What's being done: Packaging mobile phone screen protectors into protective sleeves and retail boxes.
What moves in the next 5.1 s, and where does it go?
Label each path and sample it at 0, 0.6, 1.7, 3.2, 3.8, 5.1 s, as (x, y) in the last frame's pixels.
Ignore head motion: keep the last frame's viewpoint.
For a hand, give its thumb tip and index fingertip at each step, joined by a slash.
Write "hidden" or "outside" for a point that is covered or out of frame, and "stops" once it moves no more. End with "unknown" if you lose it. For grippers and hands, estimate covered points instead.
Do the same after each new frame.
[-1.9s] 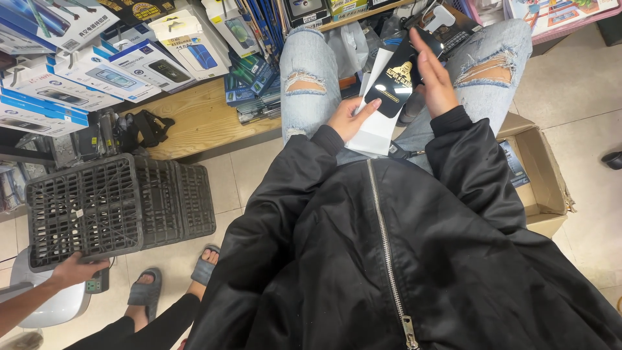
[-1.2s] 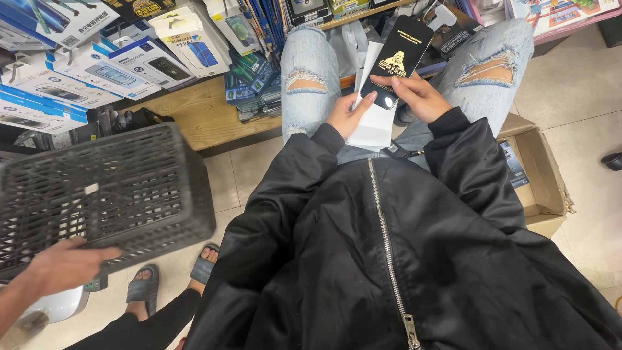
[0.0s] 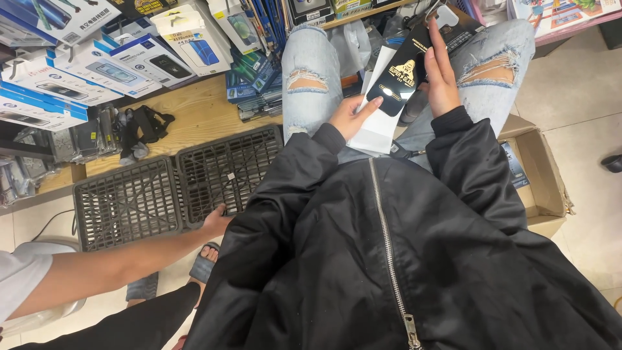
black screen protector with gold logo: (402, 74) (378, 49) (385, 52) (404, 75) (389, 58) (403, 64)
left hand: (379, 99)/(378, 112) (363, 86)/(369, 93) (367, 89)/(371, 98) (380, 102)/(373, 118) (371, 93)/(371, 106) (378, 99)/(378, 111)
right hand: (429, 49)/(429, 22) (388, 89)/(371, 84) (398, 76)/(382, 62) (419, 58)/(419, 29) (387, 90)/(371, 82) (416, 60)/(411, 54)

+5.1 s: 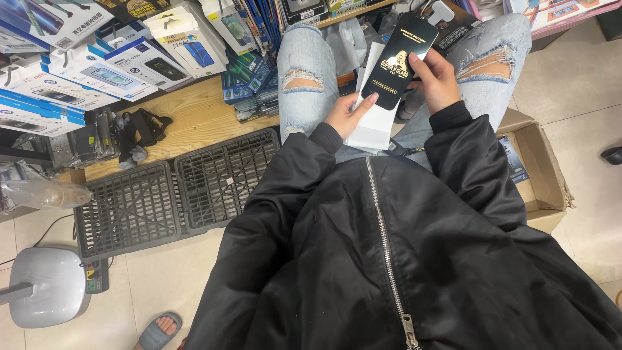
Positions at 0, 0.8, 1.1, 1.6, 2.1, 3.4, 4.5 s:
black screen protector with gold logo: (398, 61) (384, 85) (387, 82) (433, 32) (415, 45) (395, 62) (386, 65)
white protective sleeve: (373, 115) (368, 129) (368, 127) (376, 116) (376, 116) (374, 114) (372, 112)
left hand: (374, 97)/(374, 109) (360, 81)/(373, 81) (362, 84)/(371, 84) (372, 92)/(378, 96) (371, 90)/(378, 91) stops
right hand: (411, 57)/(406, 51) (397, 72)/(387, 70) (399, 70)/(393, 74) (446, 39)/(454, 64) (430, 45)/(424, 41) (406, 63)/(404, 54) (393, 75)/(394, 54)

